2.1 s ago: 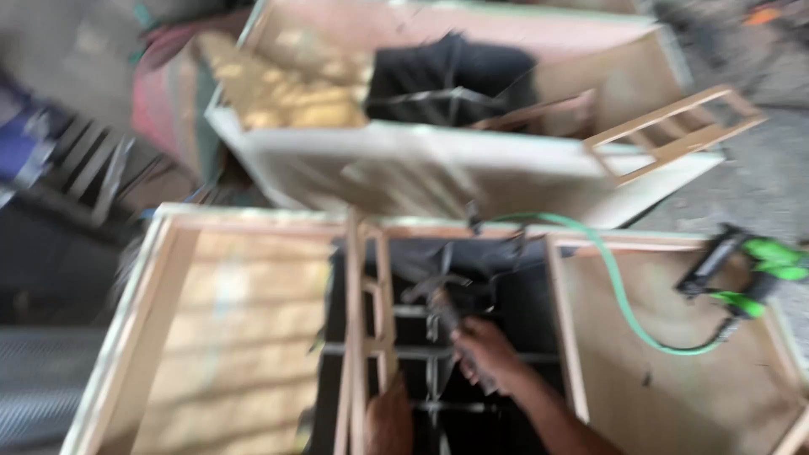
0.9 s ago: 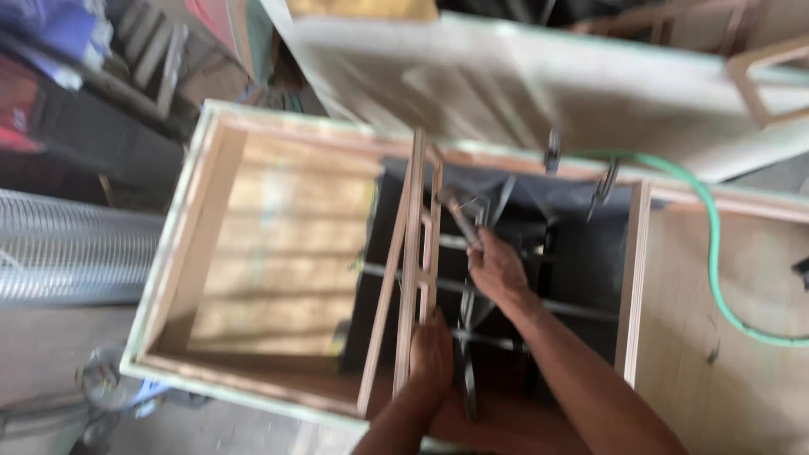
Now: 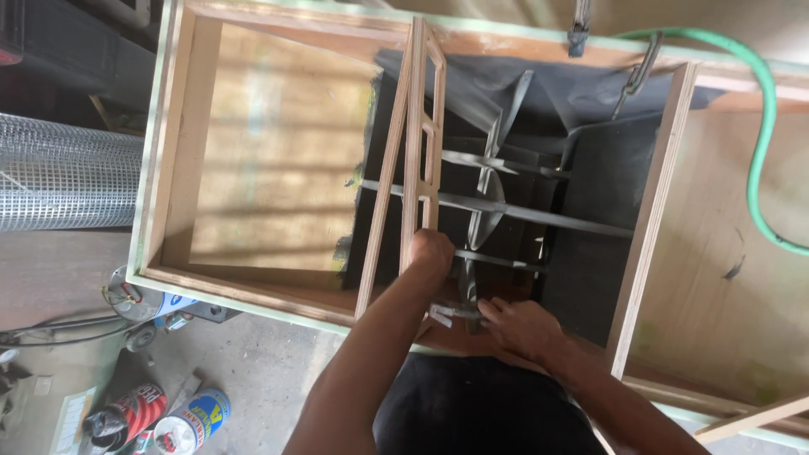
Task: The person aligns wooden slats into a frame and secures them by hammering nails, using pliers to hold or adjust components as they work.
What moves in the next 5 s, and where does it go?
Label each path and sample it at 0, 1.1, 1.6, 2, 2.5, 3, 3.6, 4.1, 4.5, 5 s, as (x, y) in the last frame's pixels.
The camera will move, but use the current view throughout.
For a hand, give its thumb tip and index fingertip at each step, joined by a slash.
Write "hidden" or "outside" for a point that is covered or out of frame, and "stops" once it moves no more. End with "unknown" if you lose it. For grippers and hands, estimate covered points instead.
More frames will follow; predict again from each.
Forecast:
claw hammer: (465, 313) (469, 311) (499, 269) (476, 150) (442, 121) (443, 130) (472, 268) (453, 295) (460, 300) (489, 214)
left hand: (437, 262)/(433, 258) (419, 262)/(413, 257) (427, 276)/(433, 253) (440, 252)/(455, 222) (418, 241)/(402, 207) (423, 247)/(407, 208) (416, 257)/(376, 217) (414, 256)/(378, 217) (414, 256)/(377, 218) (421, 259)/(366, 206)
right hand: (490, 325)/(471, 301) (491, 321)/(476, 299) (511, 292)/(519, 294) (479, 168)/(485, 172) (449, 136)/(455, 128) (449, 148)/(455, 137) (488, 290)/(492, 272) (472, 305)/(466, 294) (473, 318)/(479, 310) (483, 228)/(489, 223)

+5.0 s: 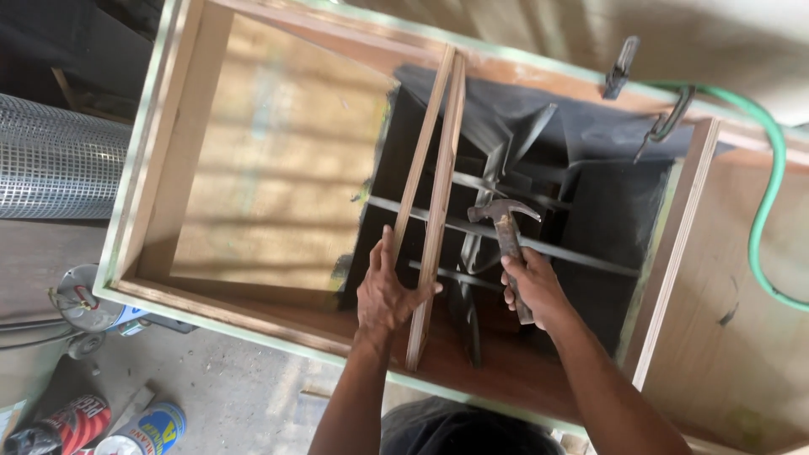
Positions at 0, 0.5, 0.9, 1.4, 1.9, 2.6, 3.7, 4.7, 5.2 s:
claw hammer: (509, 243) (489, 159) (481, 173) (476, 177) (474, 175) (461, 173) (505, 247) (463, 127) (466, 117)
plywood brace with cutouts: (439, 212) (441, 195) (440, 189) (444, 185) (443, 182) (442, 187) (441, 194) (437, 200) (439, 207)
left hand: (442, 287)/(385, 226) (447, 278)/(416, 237) (445, 273)/(420, 242) (448, 276)/(422, 239) (446, 281)/(425, 242) (439, 286)/(427, 253) (439, 299)/(425, 251) (429, 319)/(422, 254) (434, 317)/(418, 257)
right hand: (505, 258)/(507, 251) (483, 183)/(494, 185) (485, 195)/(489, 190) (479, 201)/(482, 193) (478, 195)/(481, 189) (468, 197)/(472, 191) (514, 266)/(526, 257) (483, 140)/(457, 120) (503, 137)/(477, 114)

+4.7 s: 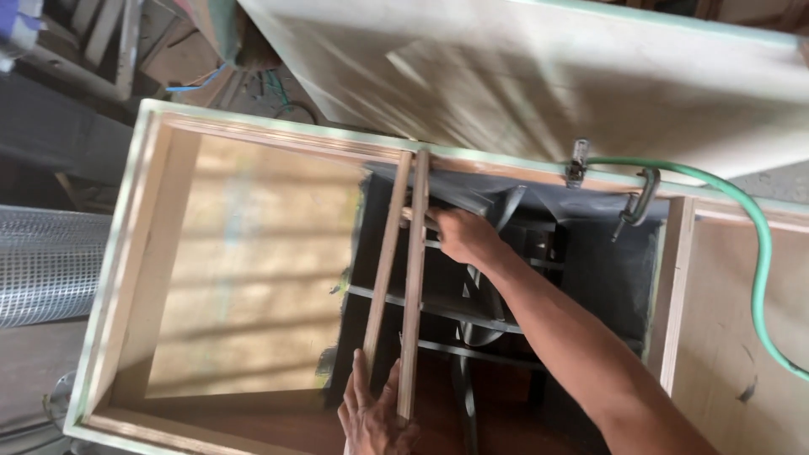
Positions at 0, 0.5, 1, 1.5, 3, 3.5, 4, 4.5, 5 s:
claw hammer: (430, 222) (433, 210) (430, 198) (441, 200) (456, 239) (461, 253) (464, 255) (454, 230) (462, 245)
plywood brace with cutouts: (412, 297) (416, 303) (414, 302) (418, 301) (428, 315) (430, 320) (434, 329) (432, 318) (435, 318)
left hand: (413, 434)/(400, 359) (420, 428)/(397, 361) (414, 428)/(394, 358) (419, 414)/(397, 359) (422, 417)/(402, 390) (400, 383)/(401, 382) (416, 378)/(407, 368) (409, 386)/(413, 360) (398, 388)/(416, 358)
right hand: (451, 235)/(424, 215) (473, 226)/(444, 205) (469, 215)/(436, 192) (476, 221)/(449, 196) (441, 233)/(443, 233) (446, 260)/(456, 259) (461, 273)/(443, 258) (449, 241)/(452, 243) (458, 255)/(460, 255)

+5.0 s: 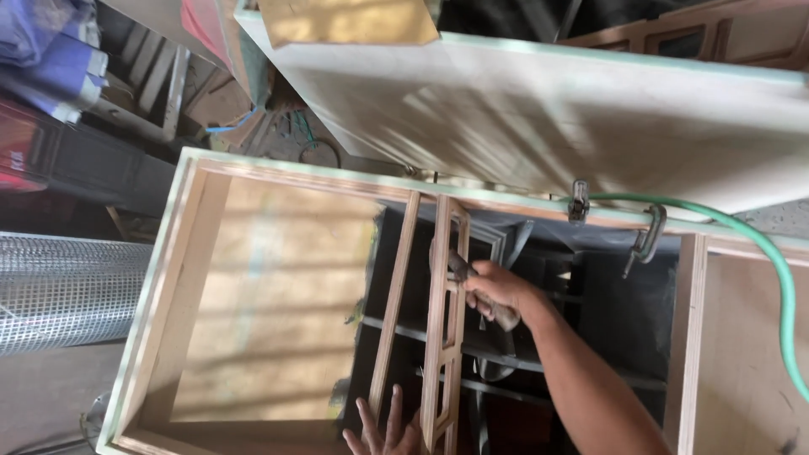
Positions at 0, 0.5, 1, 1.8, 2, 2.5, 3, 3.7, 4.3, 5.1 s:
claw hammer: (469, 278) (466, 271) outside outside outside outside outside outside outside (468, 391)
plywood brace with cutouts: (442, 351) (441, 351) (436, 358) (429, 347) (431, 348) (429, 343) (427, 341) (425, 343) (426, 343) (432, 337)
left hand: (405, 422)/(423, 392) outside/(424, 400) (443, 427)/(417, 359) (437, 411)/(421, 350) (440, 421)/(420, 349) (427, 411)/(419, 350) (426, 408)/(414, 347) (421, 407)/(411, 347) (424, 396)/(410, 344) outside
right hand: (465, 288)/(467, 288) (457, 298)/(449, 279) outside outside outside outside outside outside outside (482, 431)/(492, 405)

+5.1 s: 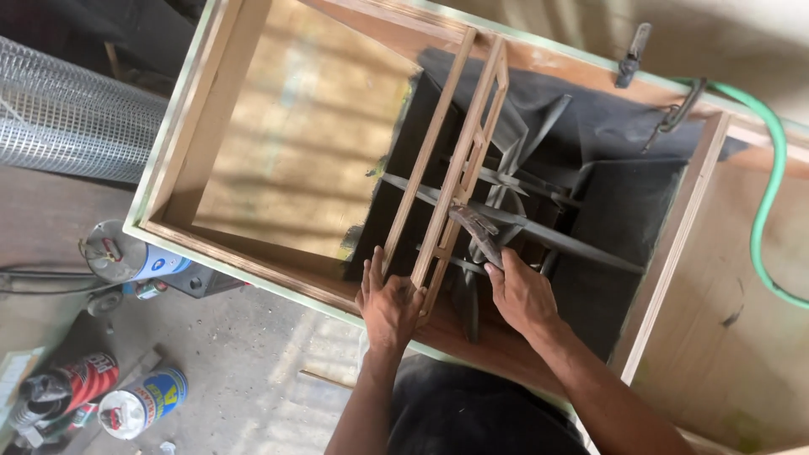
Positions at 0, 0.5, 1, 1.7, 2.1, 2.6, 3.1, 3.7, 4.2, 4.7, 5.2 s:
claw hammer: (482, 236) (479, 245) (481, 243) (478, 244) (478, 245) (483, 315) (466, 341) (425, 368) (426, 367) (430, 359) (459, 319)
plywood brace with cutouts: (460, 181) (463, 178) (465, 173) (465, 173) (467, 173) (464, 170) (458, 178) (447, 196) (453, 194) stops
left hand: (426, 291)/(413, 285) (427, 292)/(415, 286) (429, 291)/(417, 286) (430, 292)/(416, 289) (431, 293)/(415, 289) (429, 288)/(412, 295) (428, 294)/(403, 281) (421, 288)/(405, 227) (427, 290)/(387, 257) (425, 286)/(390, 245) (416, 286)/(391, 247)
right hand: (489, 267)/(500, 253) (485, 271)/(498, 263) (483, 275)/(497, 271) (482, 271)/(497, 269) (484, 269)/(496, 262) (481, 311)/(479, 315) (463, 330)/(455, 346) (415, 364)/(409, 380) (417, 365)/(405, 382) (418, 359)/(411, 384) (485, 331)/(488, 316)

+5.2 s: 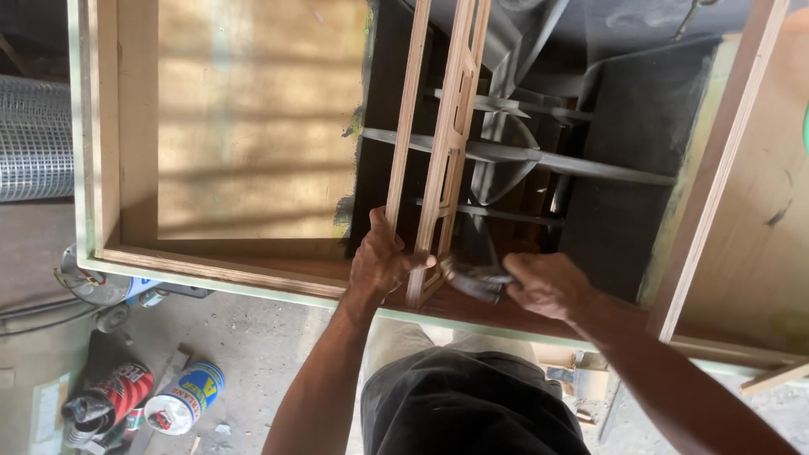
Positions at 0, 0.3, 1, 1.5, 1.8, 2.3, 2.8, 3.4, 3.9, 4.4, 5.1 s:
claw hammer: (480, 279) (467, 275) (481, 194) (518, 56) (506, 55) (500, 61) (497, 63) (504, 75) (487, 273) (468, 307) (455, 292)
right hand: (511, 288)/(510, 270) (493, 279)/(494, 267) (485, 224)/(501, 217) (501, 74)/(501, 87) (491, 80)/(487, 84) (487, 81)/(485, 95) (486, 83)/(486, 102) (486, 97)/(486, 109) (505, 274)/(512, 266) (482, 305)/(474, 284) (470, 297)/(471, 275)

